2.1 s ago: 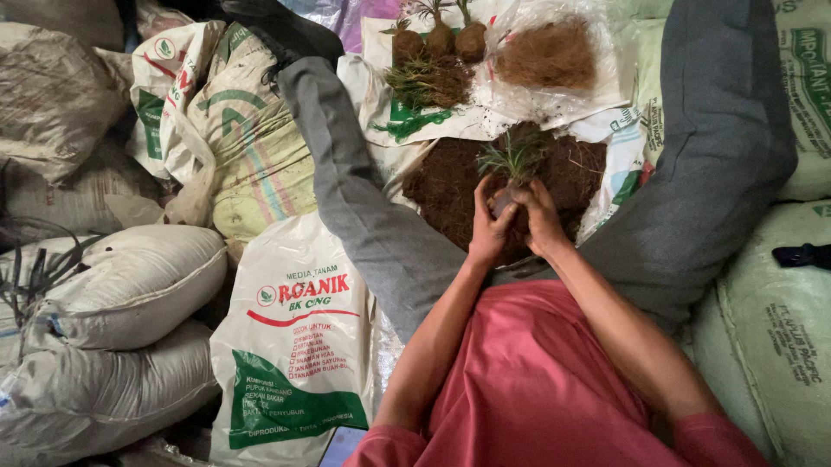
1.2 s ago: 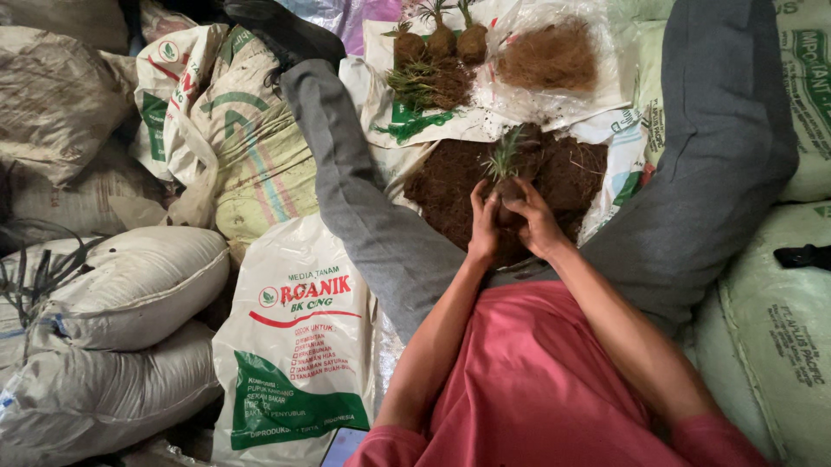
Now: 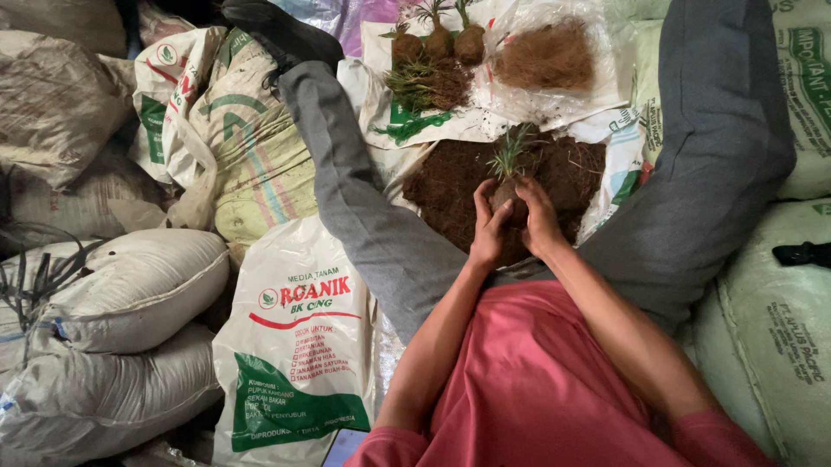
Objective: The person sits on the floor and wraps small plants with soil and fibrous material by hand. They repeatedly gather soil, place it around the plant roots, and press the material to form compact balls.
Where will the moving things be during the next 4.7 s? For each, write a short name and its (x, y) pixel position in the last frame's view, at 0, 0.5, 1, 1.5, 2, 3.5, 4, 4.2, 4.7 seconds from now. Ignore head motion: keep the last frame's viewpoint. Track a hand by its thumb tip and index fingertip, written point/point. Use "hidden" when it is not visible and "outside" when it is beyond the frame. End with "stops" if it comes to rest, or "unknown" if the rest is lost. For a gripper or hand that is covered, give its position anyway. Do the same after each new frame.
small plant with soil ball: (509, 189) (510, 189) (513, 189) (523, 195) (526, 204) stops
left hand: (508, 204)/(495, 181) (510, 201)/(491, 180) (511, 203)/(492, 180) (510, 203)/(491, 185) (510, 202)/(489, 180) (500, 199)/(486, 189) (481, 193)/(481, 192) (483, 195)/(483, 192) (511, 202)/(492, 192)
right hand: (522, 188)/(513, 175) (521, 188)/(512, 181) (525, 185)/(510, 184) (517, 190)/(506, 194) (517, 192)/(514, 194) (514, 196)/(507, 196) (503, 203)/(496, 197) (507, 202)/(500, 199) (518, 187)/(506, 196)

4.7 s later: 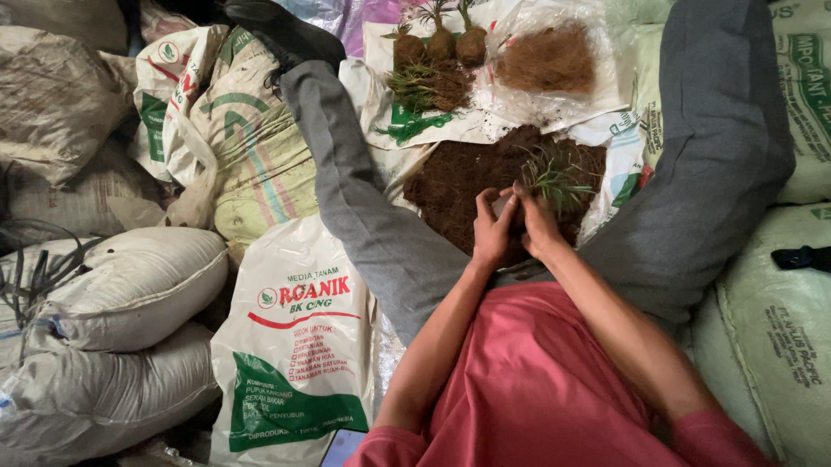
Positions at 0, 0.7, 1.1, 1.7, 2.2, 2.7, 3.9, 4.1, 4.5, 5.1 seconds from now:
small plant with soil ball: (523, 205) (525, 203) (525, 204) (520, 202) (510, 198) (499, 190) (508, 190) (509, 190) (510, 197) (512, 208)
left hand: (512, 201)/(493, 190) (508, 200)/(507, 194) (509, 197)/(510, 192) (497, 194)/(507, 191) (483, 195)/(491, 187) (479, 191)/(502, 186) (508, 197)/(505, 183) (508, 198)/(502, 181) (495, 195)/(492, 178) (494, 194)/(491, 178)
right hand: (518, 185)/(507, 195) (519, 191)/(511, 195) (521, 191)/(513, 195) (515, 190)/(509, 191) (494, 196)/(502, 207) (509, 191)/(504, 180) (523, 190)/(515, 178) (522, 189)/(517, 177) (517, 194)/(513, 182) (526, 194)/(517, 190)

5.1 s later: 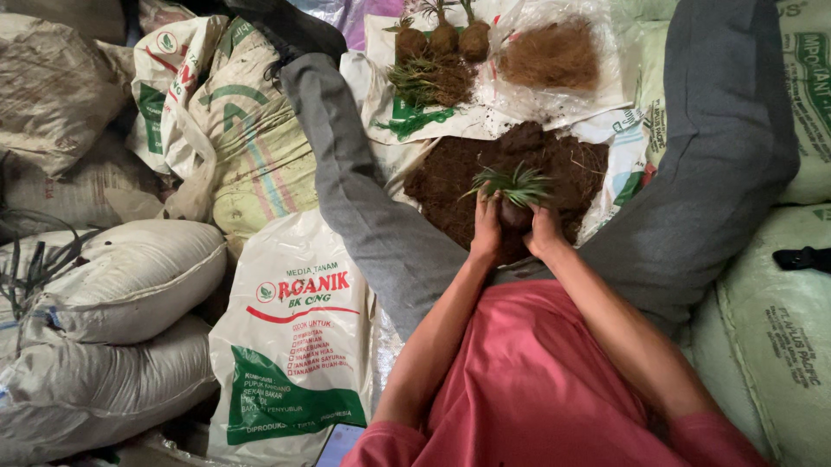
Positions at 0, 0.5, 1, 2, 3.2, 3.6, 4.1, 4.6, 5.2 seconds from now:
small plant with soil ball: (514, 208) (511, 212) (511, 209) (505, 218) (508, 199) (507, 205) (497, 209) (510, 194) (511, 203)
left hand: (496, 194)/(493, 178) (489, 194)/(498, 189) (483, 189)/(504, 191) (476, 191)/(487, 190) (497, 200)/(491, 185) (495, 203)/(499, 189) (465, 196)/(482, 195) (497, 191)/(490, 188) (499, 195)/(502, 190)
right hand: (528, 194)/(519, 190) (520, 196)/(515, 196) (519, 194)/(503, 195) (508, 198)/(498, 194) (520, 198)/(510, 197) (517, 197)/(508, 204) (504, 202)/(492, 205) (519, 188)/(512, 192) (522, 197)/(513, 200)

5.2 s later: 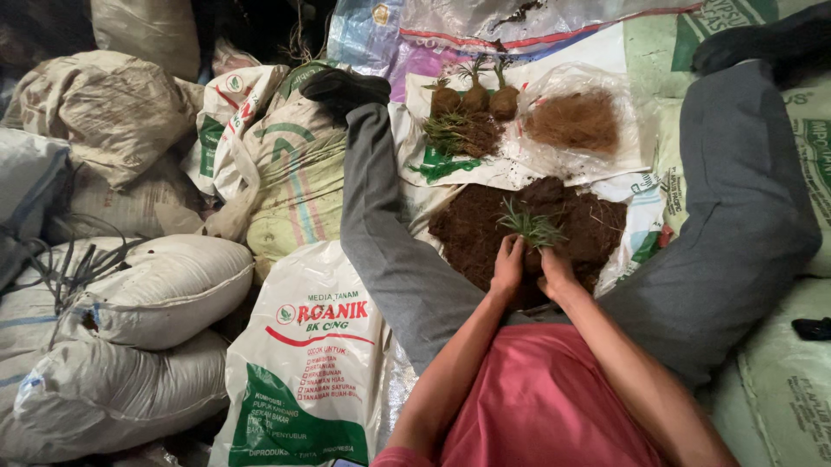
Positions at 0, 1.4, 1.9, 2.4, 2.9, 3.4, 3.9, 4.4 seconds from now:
left hand: (520, 237)/(523, 233) (510, 229)/(518, 230) (515, 232)/(520, 223) (519, 234)/(519, 226) (506, 230)/(507, 225) (508, 227)/(522, 233) (531, 236)/(531, 226) (528, 238)/(531, 218)
right hand: (542, 241)/(533, 244) (543, 234)/(533, 232) (534, 235)/(527, 225) (539, 234)/(528, 230) (532, 242)/(523, 237) (528, 246)/(520, 244) (549, 235)/(540, 236) (544, 239)/(538, 235)

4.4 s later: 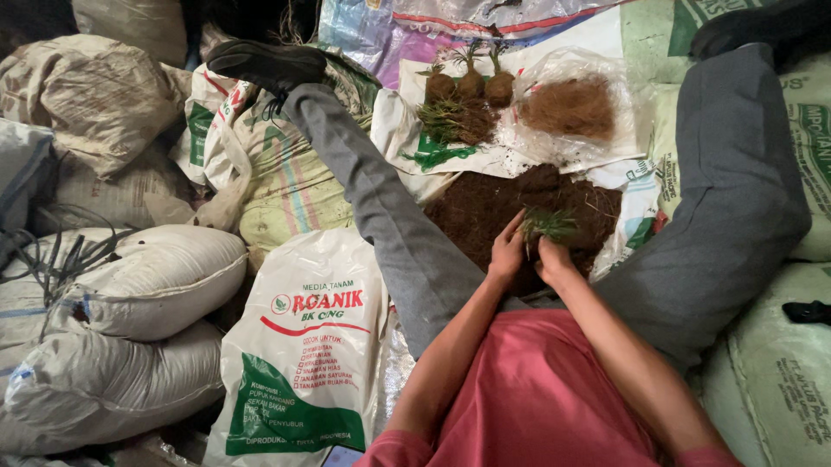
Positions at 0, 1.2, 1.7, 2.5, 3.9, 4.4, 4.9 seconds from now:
small plant with soil ball: (538, 239) (536, 232) (528, 235) (523, 229) (534, 233) (523, 235) (528, 235)
left hand: (523, 226)/(526, 207) (538, 238)/(532, 224) (526, 230)/(523, 219) (509, 222)/(522, 222) (516, 224)/(516, 221) stops

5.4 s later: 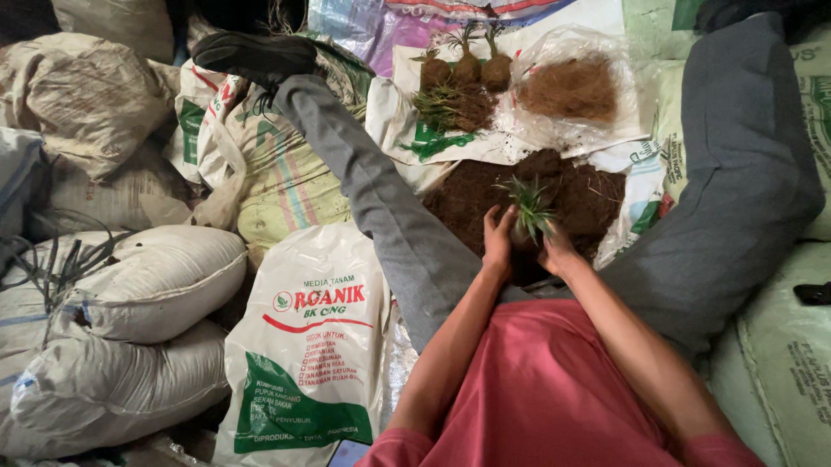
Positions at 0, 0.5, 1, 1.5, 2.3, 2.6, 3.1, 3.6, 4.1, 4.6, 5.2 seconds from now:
left hand: (510, 211)/(501, 205) (488, 212)/(502, 214) (518, 212)/(524, 206) (516, 210)/(523, 206) (514, 212)/(524, 211) (515, 214)/(525, 208) (501, 215)/(497, 209) (527, 214)/(515, 205) (518, 212)/(512, 205) (532, 219)/(514, 207) (532, 220)/(519, 204)

